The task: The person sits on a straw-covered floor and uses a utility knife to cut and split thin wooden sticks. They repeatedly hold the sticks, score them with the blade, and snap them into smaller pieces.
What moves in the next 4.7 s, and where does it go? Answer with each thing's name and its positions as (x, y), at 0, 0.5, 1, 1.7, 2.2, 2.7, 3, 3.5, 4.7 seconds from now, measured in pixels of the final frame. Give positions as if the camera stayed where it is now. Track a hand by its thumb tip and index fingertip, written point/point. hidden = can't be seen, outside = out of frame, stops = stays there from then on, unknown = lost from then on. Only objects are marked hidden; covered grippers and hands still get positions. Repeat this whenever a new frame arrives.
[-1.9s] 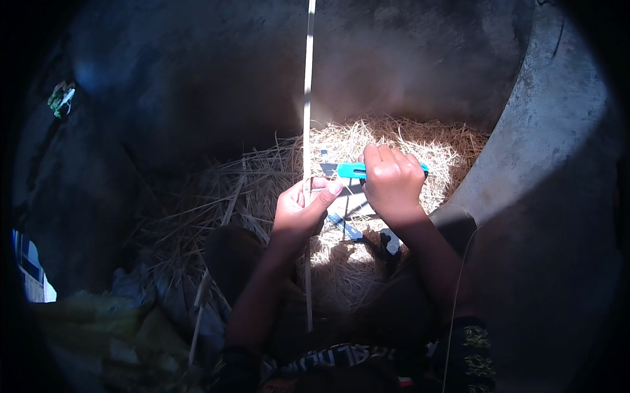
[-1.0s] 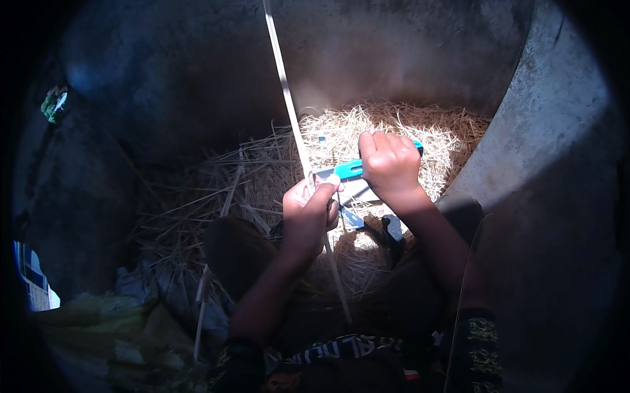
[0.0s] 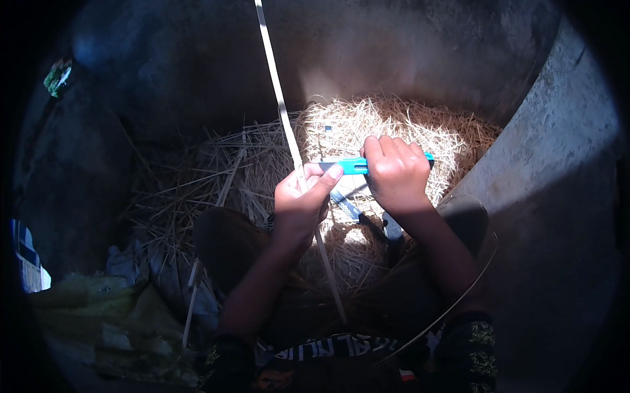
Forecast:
turquoise utility knife: (364, 166) (379, 155) (384, 165) (380, 166) (395, 180) (392, 189) (395, 162) (361, 167) (384, 158)
long flat wooden stick: (297, 162) (349, 164) (399, 183) (418, 181) (393, 186) (308, 153) (332, 161) (336, 157) (360, 140)
thin curved wood sliver: (452, 309) (452, 309) (435, 257) (436, 260) (415, 236) hidden hidden hidden hidden
left hand: (339, 171)/(334, 173) (380, 212)/(380, 216) (409, 259)/(406, 257) (417, 266)/(414, 267) (400, 242)/(400, 245) (307, 176)/(316, 176) (324, 188)/(333, 190) (324, 192)/(332, 203) (338, 195)/(336, 218)
right hand: (374, 155)/(378, 158) (386, 161)/(385, 158) (392, 158)/(393, 159) (388, 166)/(386, 162) (381, 179)/(381, 175) (396, 196)/(400, 191) (388, 164)/(395, 160) (356, 173)/(363, 166) (376, 162)/(389, 157)

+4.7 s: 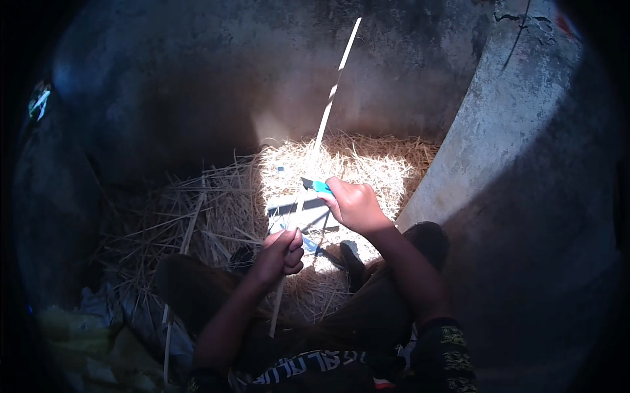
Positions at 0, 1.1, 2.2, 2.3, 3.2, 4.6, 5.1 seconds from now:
turquoise utility knife: (329, 191) (395, 160) (337, 165) (337, 169) (362, 140) (352, 107) (300, 182)
long flat wooden stick: (306, 178) (350, 197) (317, 200) (314, 200) (306, 202) (289, 191) (249, 203)
left hand: (292, 227)/(292, 248) (316, 242)/(326, 255) (311, 231)/(314, 229) (309, 228)/(309, 229) (297, 243)/(289, 250) (263, 252)/(266, 267) (245, 242)/(260, 256)
right hand: (322, 196)/(333, 189) (383, 148)/(374, 151) (337, 168)/(339, 181) (335, 172)/(341, 182) (362, 140)/(370, 158) (340, 96)/(338, 102) (295, 183)/(295, 176)

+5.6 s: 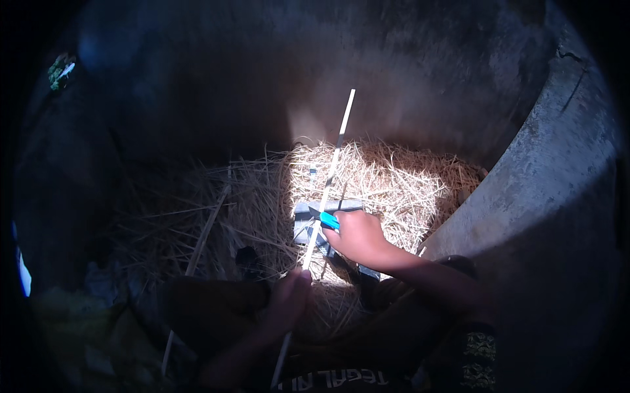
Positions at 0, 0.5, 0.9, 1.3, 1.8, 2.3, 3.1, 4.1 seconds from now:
turquoise utility knife: (336, 224) (332, 230) (428, 140) (425, 138) (428, 141) (333, 195) (432, 140) (327, 202)
long flat wooden stick: (313, 239) (313, 229) (373, 251) (376, 240) (347, 234) (300, 233) (345, 227) (301, 242)
left hand: (307, 272)/(308, 289) (306, 277)/(311, 287) (338, 313)/(335, 318) (337, 302)/(337, 314) (317, 292)/(322, 304) (291, 276)/(292, 281) (309, 289)/(312, 297) (296, 272)/(301, 295)
right hand: (330, 231)/(337, 224) (329, 213)/(338, 219) (424, 152)/(427, 155) (420, 142)/(423, 147) (420, 142)/(419, 149) (338, 200)/(341, 197) (419, 119)/(417, 124) (324, 195)/(332, 196)

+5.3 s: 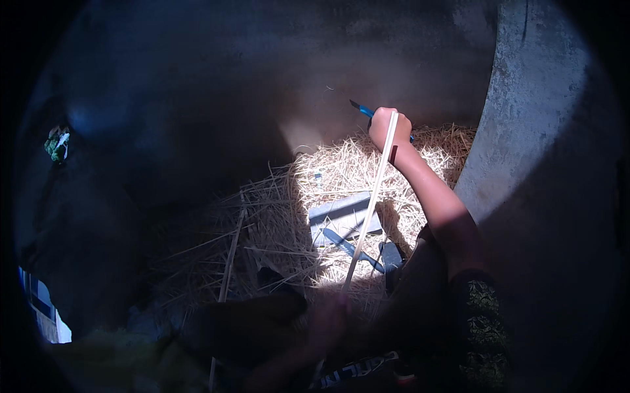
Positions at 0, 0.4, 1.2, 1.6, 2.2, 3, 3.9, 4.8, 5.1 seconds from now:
turquoise utility knife: (372, 115) (352, 163) (361, 123) (426, 103) (386, 120) (317, 220) (317, 226) (353, 180) (327, 213)
long flat wooden stick: (358, 248) (321, 237) (320, 247) (317, 247) (343, 235) (300, 234) (299, 233) (187, 234) (252, 253)
left hand: (341, 298)/(343, 309) (316, 276)/(324, 287) (315, 276)/(323, 287) (315, 275)/(322, 284) (340, 296)/(342, 298) (303, 269)/(311, 280) (306, 280)/(306, 285) (231, 241)/(241, 235) (271, 231)/(276, 224)
right hand: (379, 123)/(381, 126) (351, 165)/(352, 160) (365, 123)/(367, 121) (412, 102)/(417, 117) (363, 110)/(367, 123) (320, 219)/(322, 215) (323, 211)/(325, 210) (329, 188)/(344, 202) (300, 215)/(305, 222)

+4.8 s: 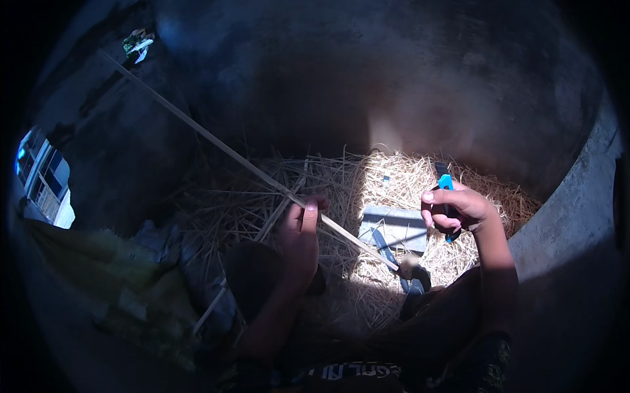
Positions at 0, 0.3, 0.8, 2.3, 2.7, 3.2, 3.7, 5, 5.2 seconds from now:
turquoise utility knife: (448, 200) (405, 218) (443, 184) (457, 136) (409, 154) (459, 139) (391, 170) (465, 179) (438, 187)
long flat wooden stick: (266, 178) (318, 223) (353, 210) (397, 209) (370, 195) (379, 216) (362, 194) (355, 230) (352, 234)
left hand: (309, 204)/(319, 202) (347, 211)/(352, 207) (382, 238)/(374, 212) (399, 199)/(401, 218) (374, 187)/(377, 209) (384, 210)/(382, 232) (360, 190)/(356, 214) (352, 234)/(353, 248) (348, 238)/(349, 253)
right hand: (426, 197)/(431, 215) (383, 209)/(380, 217) (426, 166)/(433, 182) (452, 134)/(453, 142) (409, 150)/(407, 151) (456, 142)/(457, 148) (401, 162)/(401, 170) (460, 175)/(458, 186) (431, 189)/(434, 185)

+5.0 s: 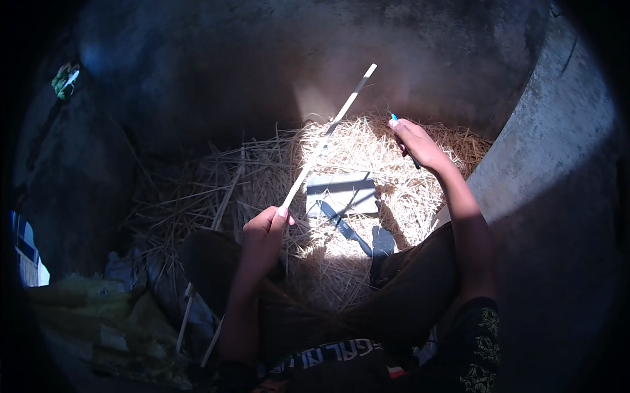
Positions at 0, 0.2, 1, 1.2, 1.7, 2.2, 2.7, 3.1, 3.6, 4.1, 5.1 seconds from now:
turquoise utility knife: (399, 129) (365, 142) (341, 151) (400, 104) (323, 234) (322, 234) (310, 232) (307, 231) (309, 229) (337, 199) (346, 156)
long flat wooden stick: (285, 206) (284, 211) (286, 216) (290, 218) (299, 232) (294, 227) (271, 218) (270, 216) (271, 219) (273, 222) (288, 219)
left hand: (282, 211)/(288, 225) (280, 216)/(287, 232) (284, 218)/(283, 240) (284, 223)/(288, 234) (312, 232)/(314, 225) (298, 224)/(299, 234) (279, 216)/(281, 225) (273, 217)/(278, 229) (274, 217)/(279, 227) (286, 223)/(283, 228) (290, 222)/(292, 215)
right hand: (391, 125)/(393, 137) (356, 145)/(361, 140) (336, 156)/(348, 159) (395, 104)/(402, 118) (312, 238)/(323, 234) (310, 238)/(321, 240) (310, 246)/(319, 244) (308, 247)/(314, 241) (314, 243)/(323, 238) (337, 211)/(340, 198) (338, 161)/(357, 169)

